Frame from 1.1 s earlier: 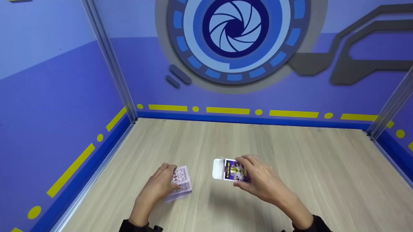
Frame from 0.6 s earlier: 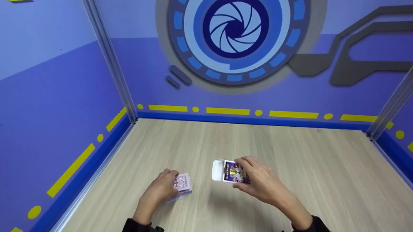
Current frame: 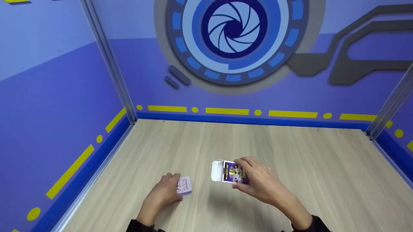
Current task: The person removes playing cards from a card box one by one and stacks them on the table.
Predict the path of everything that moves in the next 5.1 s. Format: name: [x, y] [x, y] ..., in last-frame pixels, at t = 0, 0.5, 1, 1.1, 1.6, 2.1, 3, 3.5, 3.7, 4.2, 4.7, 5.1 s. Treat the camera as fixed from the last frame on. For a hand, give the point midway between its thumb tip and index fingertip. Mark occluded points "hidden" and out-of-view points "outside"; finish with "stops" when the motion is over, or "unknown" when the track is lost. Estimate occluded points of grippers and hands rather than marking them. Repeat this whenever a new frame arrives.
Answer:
purple and white card box: [232, 172] [232, 173] [232, 173] [233, 173] [230, 178] [227, 183] [231, 176] [231, 174] stops
red-backed playing card: hidden hidden hidden hidden hidden hidden [206, 177] [200, 174] [192, 168] [179, 172] [176, 177] [176, 182]
left hand: [184, 189] [188, 188] [190, 175] [193, 172] [216, 179] [216, 181] [209, 177] [205, 175] [196, 171] [182, 175] [179, 181] [180, 186]
right hand: [235, 176] [235, 176] [235, 176] [236, 176] [231, 181] [228, 186] [231, 180] [233, 178] stops

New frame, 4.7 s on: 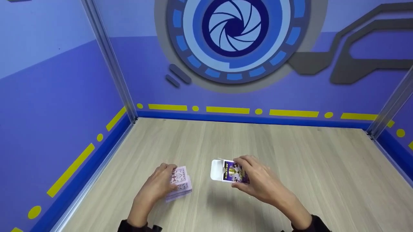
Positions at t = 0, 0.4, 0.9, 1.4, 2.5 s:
red-backed playing card: [177, 176] [177, 181] [180, 184] stops
left hand: [180, 179] [180, 184] [183, 189] [186, 187] [183, 179]
right hand: [235, 175] [234, 176] [234, 177] [235, 178] [239, 183]

